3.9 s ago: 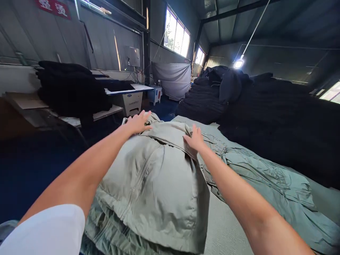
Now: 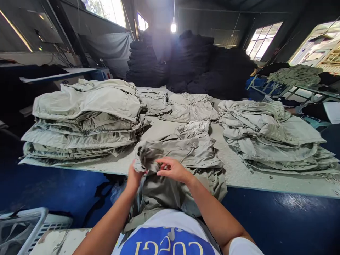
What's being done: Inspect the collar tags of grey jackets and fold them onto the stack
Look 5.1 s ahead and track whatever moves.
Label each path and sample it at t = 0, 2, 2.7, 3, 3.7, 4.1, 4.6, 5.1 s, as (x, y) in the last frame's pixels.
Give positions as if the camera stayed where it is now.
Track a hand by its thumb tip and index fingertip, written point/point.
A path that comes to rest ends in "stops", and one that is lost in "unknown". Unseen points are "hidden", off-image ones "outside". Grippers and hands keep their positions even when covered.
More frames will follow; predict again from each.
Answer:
grey hooded jacket: (178, 166) (181, 170) (181, 160) (179, 155) (179, 160) stops
left hand: (145, 162)/(143, 160) (171, 144)/(175, 143) (175, 143)/(177, 141) (174, 140)/(173, 144) (168, 146)/(167, 144) (170, 149)/(172, 141) (171, 148)/(173, 147) (171, 145)/(172, 147)
right hand: (159, 173)/(155, 163) (182, 146)/(181, 145) (177, 141)/(177, 144) (175, 143)/(176, 145) (180, 144)/(182, 149) (175, 146)/(176, 141) (184, 144)/(182, 145) (179, 144)/(177, 142)

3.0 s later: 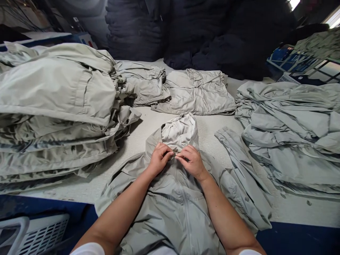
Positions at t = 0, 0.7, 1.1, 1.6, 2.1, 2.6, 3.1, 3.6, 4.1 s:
grey hooded jacket: (180, 195) (180, 193) (179, 194) (179, 196) (180, 197) (181, 196) (181, 200) (181, 203) (179, 191)
left hand: (173, 150)/(171, 155) (165, 153)/(163, 151) (168, 158)/(170, 146) (169, 158)/(172, 156) (168, 156)/(170, 157) (175, 149)/(175, 150) (181, 179)/(176, 152) unknown
right hand: (174, 156)/(175, 158) (181, 152)/(184, 158) (175, 155)/(175, 147) (188, 154)/(185, 155) (181, 152)/(178, 147) (182, 150)/(180, 151) (178, 173)/(177, 169) (179, 163)/(179, 164) (188, 171)/(186, 159)

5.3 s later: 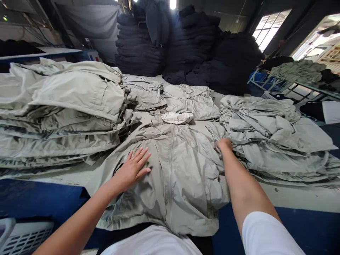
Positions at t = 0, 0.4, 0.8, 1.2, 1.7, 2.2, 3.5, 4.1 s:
grey hooded jacket: (171, 170) (170, 171) (166, 177) (167, 176) (166, 178) (167, 176) (165, 173) (164, 171)
left hand: (148, 169)/(151, 155) (139, 164)/(140, 149) (137, 143)/(144, 144) (146, 163)/(152, 145) (132, 131)/(135, 136) (131, 140)/(130, 139) (147, 154)/(150, 146) (108, 161)/(109, 160)
right hand: (216, 128)/(219, 132) (210, 131)/(206, 126) (192, 153)/(189, 152) (201, 151)/(199, 149) (201, 157)/(196, 158) (208, 138)/(207, 139) (181, 154)/(180, 147) (157, 165)/(152, 158)

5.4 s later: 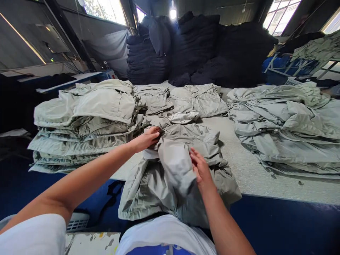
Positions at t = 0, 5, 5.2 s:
grey hooded jacket: (175, 170) (92, 106) (92, 106)
right hand: (190, 154)/(188, 148) (166, 153)/(164, 145) (168, 147)/(166, 144)

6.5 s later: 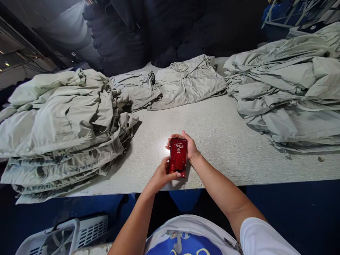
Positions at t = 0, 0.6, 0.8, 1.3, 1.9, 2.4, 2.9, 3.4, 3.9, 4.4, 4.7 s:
smartphone: (178, 157) (178, 159) (178, 159) (178, 159) (178, 159) (166, 165) (118, 207) outside outside outside outside
left hand: (182, 172)/(174, 158) (175, 161)/(174, 167) (169, 158)/(177, 163) (170, 159)/(177, 162) (172, 175)/(174, 169) (160, 186)/(163, 177) (111, 237)/(118, 222) outside outside outside (112, 191)/(117, 189)
right hand: (182, 130)/(173, 137) (180, 131)/(172, 137) (180, 131)/(171, 138) (180, 131)/(172, 137) (182, 131)/(174, 136) (183, 128)/(171, 132) (184, 125)/(172, 131) (183, 127)/(170, 129) (182, 126)/(169, 131) (180, 126)/(171, 132) (172, 133)/(170, 134)

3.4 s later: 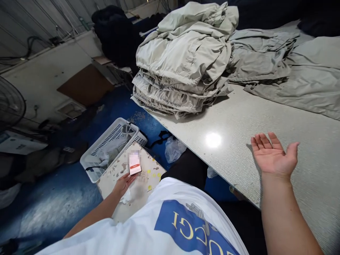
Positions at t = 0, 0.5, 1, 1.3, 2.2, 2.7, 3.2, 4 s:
grey jacket: (311, 78) (311, 78) (311, 78) (311, 78) outside outside outside outside
left hand: (132, 176)/(133, 170) (126, 169)/(129, 166) (129, 162)/(128, 168) (179, 138)/(180, 139) (268, 104)/(270, 106) (242, 131)/(243, 134) (227, 176)/(229, 172) (197, 123)/(200, 121)
right hand: (299, 143)/(274, 133) (298, 142)/(270, 134) (293, 140)/(269, 136) (274, 139)/(264, 137) outside outside/(332, 173) (300, 196)/(305, 193) (333, 201)/(331, 208)

